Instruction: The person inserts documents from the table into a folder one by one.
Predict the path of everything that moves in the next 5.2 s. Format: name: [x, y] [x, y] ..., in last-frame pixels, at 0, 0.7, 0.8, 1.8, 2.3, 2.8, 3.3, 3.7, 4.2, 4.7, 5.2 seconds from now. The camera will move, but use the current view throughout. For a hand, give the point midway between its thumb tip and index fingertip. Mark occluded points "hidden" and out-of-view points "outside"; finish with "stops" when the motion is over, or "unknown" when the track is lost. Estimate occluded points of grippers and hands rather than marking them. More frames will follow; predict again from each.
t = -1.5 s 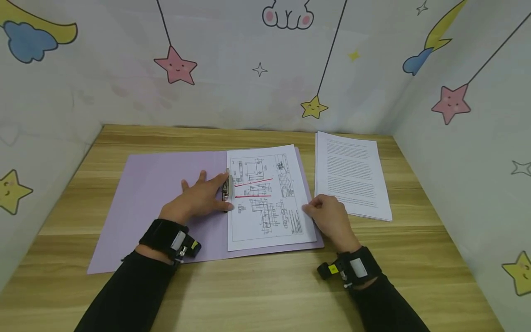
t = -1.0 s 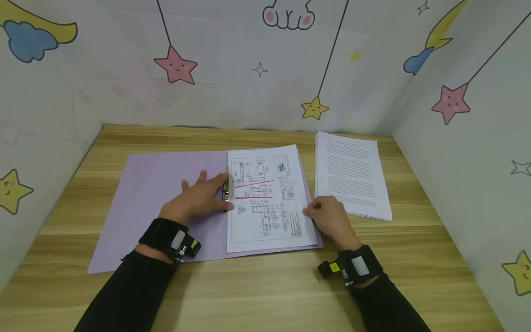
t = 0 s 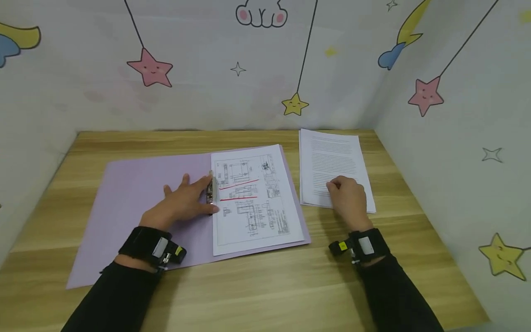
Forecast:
full-page text sheet: [334, 169] [334, 169] [335, 168] [334, 169] [335, 168] [310, 171] [281, 175] [269, 187] [266, 188] [253, 194] [253, 195]
right hand: [323, 183] [349, 187] [354, 188] [363, 187] [365, 178] unknown

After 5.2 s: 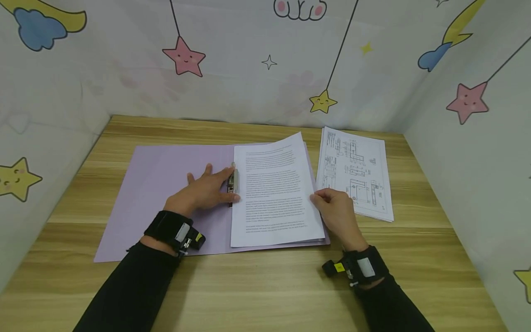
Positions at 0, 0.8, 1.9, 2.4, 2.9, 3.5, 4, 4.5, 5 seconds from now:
right hand: [307, 196] [306, 197] [305, 195] [305, 194] [325, 186] [358, 193] [374, 196] [383, 195] [383, 195]

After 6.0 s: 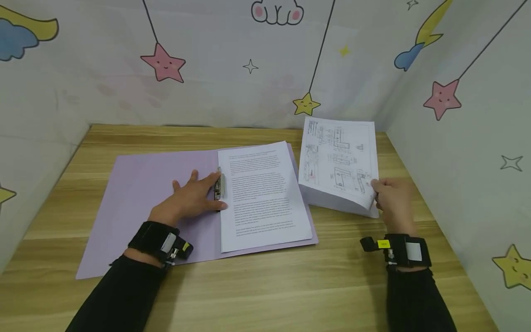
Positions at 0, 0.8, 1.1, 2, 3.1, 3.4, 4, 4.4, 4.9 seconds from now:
technical drawing sheet with red stamp: [339, 160] [276, 173] [276, 188] [264, 194] stops
right hand: [367, 180] [309, 192] [306, 196] [300, 201] [293, 202] stops

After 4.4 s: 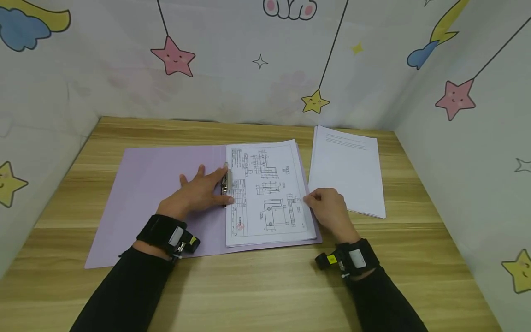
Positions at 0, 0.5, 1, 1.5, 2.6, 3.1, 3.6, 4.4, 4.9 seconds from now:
mostly blank sheet with a few text lines: [347, 171] [347, 171] [347, 171] [347, 171] [347, 171] [347, 171] [347, 171] [354, 174] [358, 173]
right hand: [301, 199] [301, 199] [300, 199] [301, 198] [301, 198] [322, 186] [341, 192] [377, 199] [381, 197]

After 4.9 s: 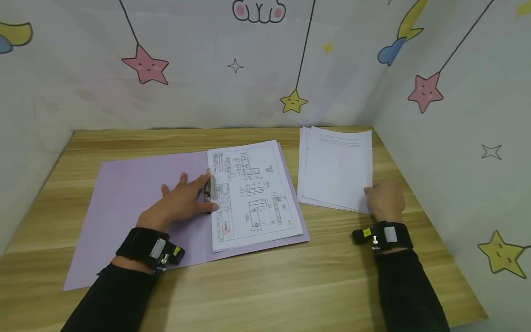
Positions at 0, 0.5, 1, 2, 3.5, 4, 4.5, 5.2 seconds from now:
mostly blank sheet with a few text lines: [339, 169] [343, 158] [299, 162] [257, 192] [251, 193] stops
right hand: [363, 190] [362, 182] [325, 187] [293, 196] [287, 192] [287, 192] [285, 198] [286, 197]

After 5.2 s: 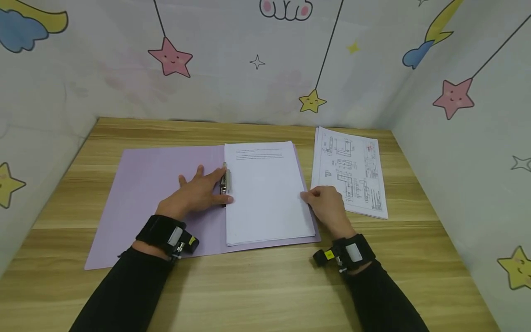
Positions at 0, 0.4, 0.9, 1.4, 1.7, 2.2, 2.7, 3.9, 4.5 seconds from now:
technical drawing sheet with red stamp: [349, 172] [349, 172] [349, 172] [351, 172] [352, 172] [351, 172] [352, 172] [296, 170] [276, 185]
right hand: [300, 196] [319, 185] [353, 189] [372, 195] [369, 195] [370, 194] [370, 195] [325, 192] [305, 198]

